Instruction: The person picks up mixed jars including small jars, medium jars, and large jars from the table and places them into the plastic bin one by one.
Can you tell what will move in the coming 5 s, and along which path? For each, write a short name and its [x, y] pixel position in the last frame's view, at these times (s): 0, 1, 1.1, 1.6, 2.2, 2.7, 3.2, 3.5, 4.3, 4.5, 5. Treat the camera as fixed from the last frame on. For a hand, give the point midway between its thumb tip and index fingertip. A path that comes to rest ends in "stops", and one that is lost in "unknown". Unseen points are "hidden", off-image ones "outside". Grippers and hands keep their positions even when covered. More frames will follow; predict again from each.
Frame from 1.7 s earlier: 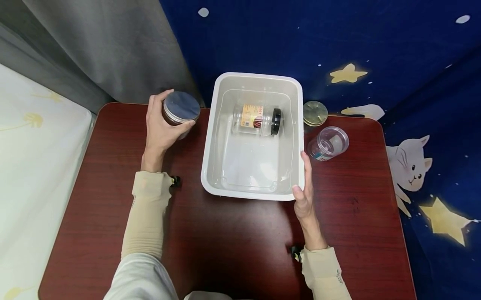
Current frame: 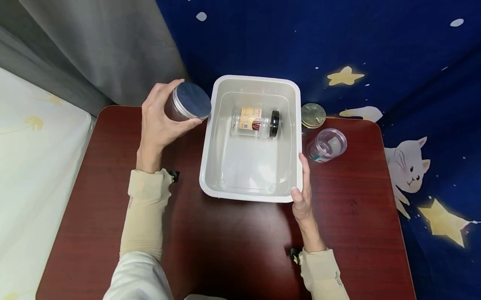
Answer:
clear jar with silver lid: [186, 103] [207, 102] [212, 104] [232, 107] [245, 114] [252, 120] [253, 129] [254, 132] [246, 139] [245, 139] [239, 146]
left hand: [187, 101] [208, 102] [213, 102] [232, 105] [243, 110] [251, 116] [259, 130] [259, 133] [256, 142] [254, 143] [252, 149]

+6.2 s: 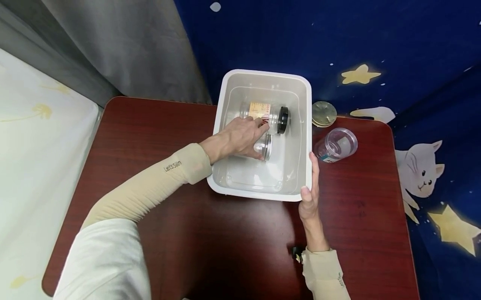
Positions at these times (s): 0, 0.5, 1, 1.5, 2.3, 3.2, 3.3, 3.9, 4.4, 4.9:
clear jar with silver lid: [254, 147] [252, 149] [248, 170] stops
left hand: [260, 145] [267, 138] [266, 137] [258, 137] [240, 133] [222, 135] [222, 135] [220, 136] stops
right hand: [305, 169] [306, 170] [308, 169] [316, 162] [323, 164] [330, 167] [330, 168] [334, 164] [339, 155] [340, 148]

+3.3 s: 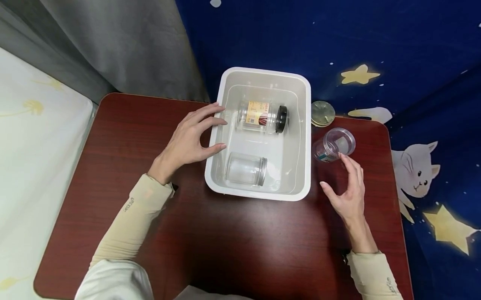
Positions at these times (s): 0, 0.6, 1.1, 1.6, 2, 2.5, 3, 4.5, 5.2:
right hand: [329, 168] [332, 164] [338, 155] [338, 148] [340, 144] [337, 143] [334, 142] [338, 141] [334, 138]

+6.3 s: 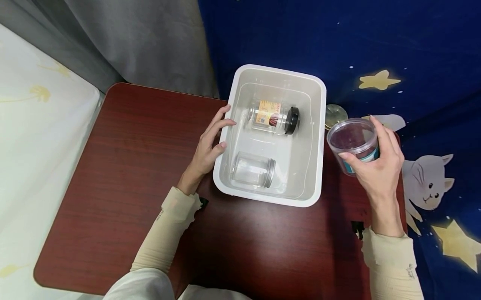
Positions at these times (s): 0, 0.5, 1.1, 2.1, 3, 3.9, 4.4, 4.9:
clear plastic jar with teal label: [353, 147] [350, 142] [341, 135] [317, 126] [291, 129] [278, 133] [272, 137] [268, 139]
right hand: [350, 136] [347, 132] [334, 128] [306, 123] [278, 125] [261, 132] [254, 136] [251, 137]

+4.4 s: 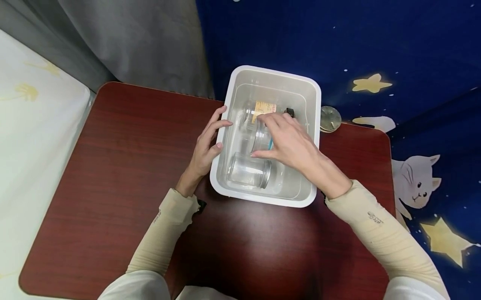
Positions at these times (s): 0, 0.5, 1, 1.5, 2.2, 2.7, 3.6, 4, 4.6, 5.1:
clear plastic jar with teal label: [269, 138] [264, 140] [262, 141] [261, 141] [259, 146] stops
right hand: [251, 137] [247, 139] [248, 141] [248, 142] [247, 145] [245, 143] [245, 140] [248, 139] [260, 136] [265, 133]

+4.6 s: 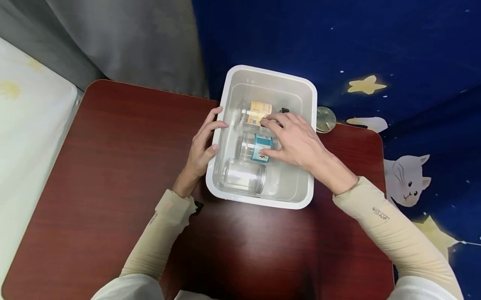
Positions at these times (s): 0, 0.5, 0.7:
right hand: [257, 137] [262, 134] [265, 132]

